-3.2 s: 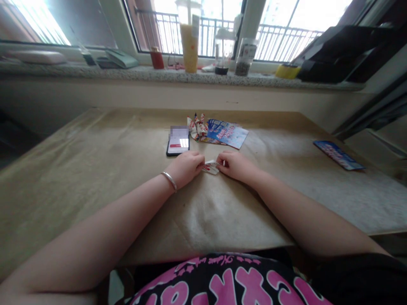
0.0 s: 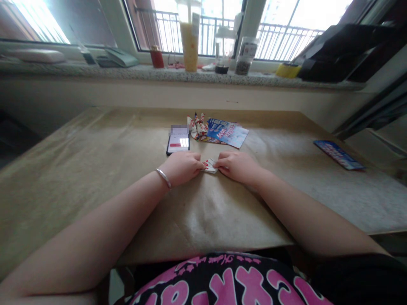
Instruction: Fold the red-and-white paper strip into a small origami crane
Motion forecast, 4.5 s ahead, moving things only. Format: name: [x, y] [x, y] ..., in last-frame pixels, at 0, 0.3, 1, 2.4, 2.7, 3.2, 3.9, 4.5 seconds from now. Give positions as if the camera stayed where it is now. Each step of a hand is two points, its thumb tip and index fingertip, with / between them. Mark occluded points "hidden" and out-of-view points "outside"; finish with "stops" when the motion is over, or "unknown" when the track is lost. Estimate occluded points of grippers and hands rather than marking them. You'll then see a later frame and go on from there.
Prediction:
red-and-white folded paper: [211, 167] [210, 167] [210, 166] [212, 170] [210, 165] [210, 156] [208, 159] [205, 167]
left hand: [199, 170]/[199, 172] [199, 169]/[200, 171] [197, 168]/[198, 171] [208, 170]/[211, 166] [205, 163]/[202, 148] [209, 163]/[208, 162] [209, 158]/[207, 160] [204, 154]/[199, 163]
right hand: [220, 168]/[215, 169] [221, 167]/[218, 171] [222, 162]/[218, 162] [211, 169]/[212, 165] [214, 163]/[217, 163] [210, 159]/[216, 160] [210, 164]/[211, 166] [208, 170]/[206, 173]

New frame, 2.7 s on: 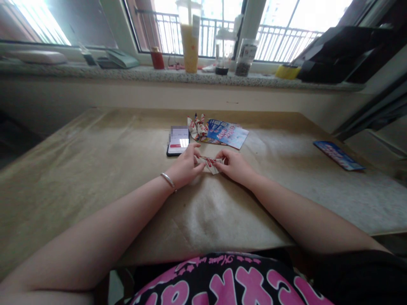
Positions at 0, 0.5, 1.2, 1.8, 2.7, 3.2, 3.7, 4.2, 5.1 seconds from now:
red-and-white folded paper: [211, 165] [210, 156] [209, 160] [206, 168] [211, 157] [210, 155] [211, 157] [211, 157] [210, 162]
left hand: [205, 163]/[202, 148] [210, 164]/[208, 162] [209, 158]/[207, 160] [204, 155]/[200, 163] [213, 162]/[207, 173] [211, 162]/[206, 169] [210, 157]/[208, 170] [208, 159]/[206, 161] [207, 161]/[205, 155]
right hand: [214, 164]/[217, 163] [210, 160]/[216, 161] [210, 165]/[211, 167] [208, 171]/[207, 173] [211, 160]/[210, 169] [207, 169]/[207, 170] [206, 171]/[207, 170] [213, 163]/[212, 168] [211, 167]/[209, 159]

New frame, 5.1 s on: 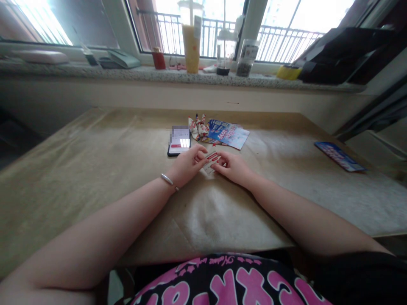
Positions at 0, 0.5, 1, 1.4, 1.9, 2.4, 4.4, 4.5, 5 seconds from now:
left hand: [207, 161]/[206, 155] [206, 166]/[207, 158] [207, 164]/[205, 158] [203, 164]/[207, 155] [202, 163]/[207, 161] [207, 165]/[208, 167] unknown
right hand: [212, 168]/[210, 159] [213, 164]/[212, 153] [213, 163]/[215, 159] [217, 163]/[215, 162] [219, 163]/[217, 163] [216, 166]/[214, 166] [224, 166]/[218, 170] [224, 166]/[219, 170] [221, 165]/[218, 165]

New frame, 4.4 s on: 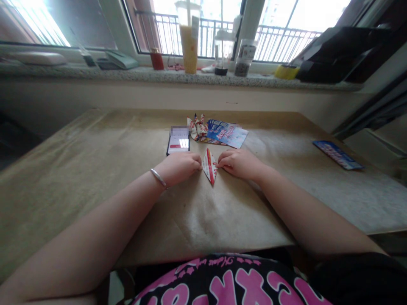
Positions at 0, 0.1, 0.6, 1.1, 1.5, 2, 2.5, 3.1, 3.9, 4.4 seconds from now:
right hand: [223, 166]/[217, 169] [223, 166]/[218, 169] [219, 164]/[217, 165] [214, 172]/[210, 162] [214, 175]/[209, 163] [215, 173]/[211, 166] [221, 163]/[216, 162] [221, 172]/[214, 172] [217, 167]/[212, 166] [218, 164]/[217, 165]

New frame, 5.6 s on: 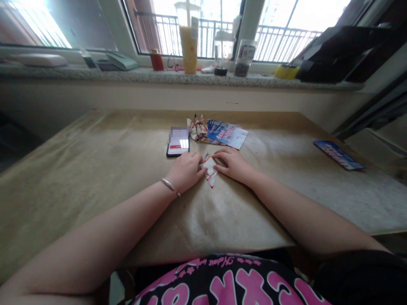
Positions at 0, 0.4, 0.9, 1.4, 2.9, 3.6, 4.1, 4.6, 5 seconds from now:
left hand: [206, 169]/[201, 166] [205, 168]/[204, 163] [204, 166]/[206, 162] [202, 166]/[205, 166] [204, 169]/[209, 168] [197, 169]/[202, 168] [200, 169]/[208, 168] [206, 172]/[211, 170] [204, 171]/[211, 169]
right hand: [214, 167]/[212, 158] [214, 167]/[213, 158] [215, 165]/[217, 163] [214, 167]/[216, 167] [216, 168]/[212, 169] [214, 172]/[215, 169] [215, 167]/[217, 165] [215, 171]/[211, 167] [218, 168]/[214, 170]

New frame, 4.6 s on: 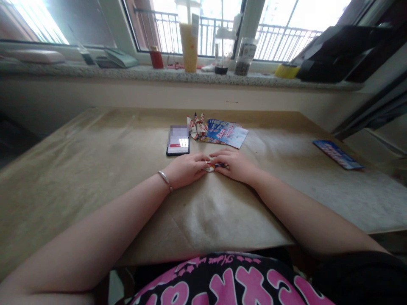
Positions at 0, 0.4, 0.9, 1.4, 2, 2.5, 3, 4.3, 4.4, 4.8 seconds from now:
left hand: [206, 171]/[211, 168] [204, 170]/[211, 167] [201, 170]/[213, 170] [201, 168]/[208, 170] [198, 169]/[201, 172] [202, 169]/[199, 169] [208, 168]/[201, 169] [210, 167]/[206, 169] stops
right hand: [215, 170]/[211, 166] [218, 166]/[214, 168] [228, 165]/[224, 168] [225, 165]/[227, 165] [213, 169]/[212, 170] [212, 170]/[213, 169] [213, 168]/[214, 168] stops

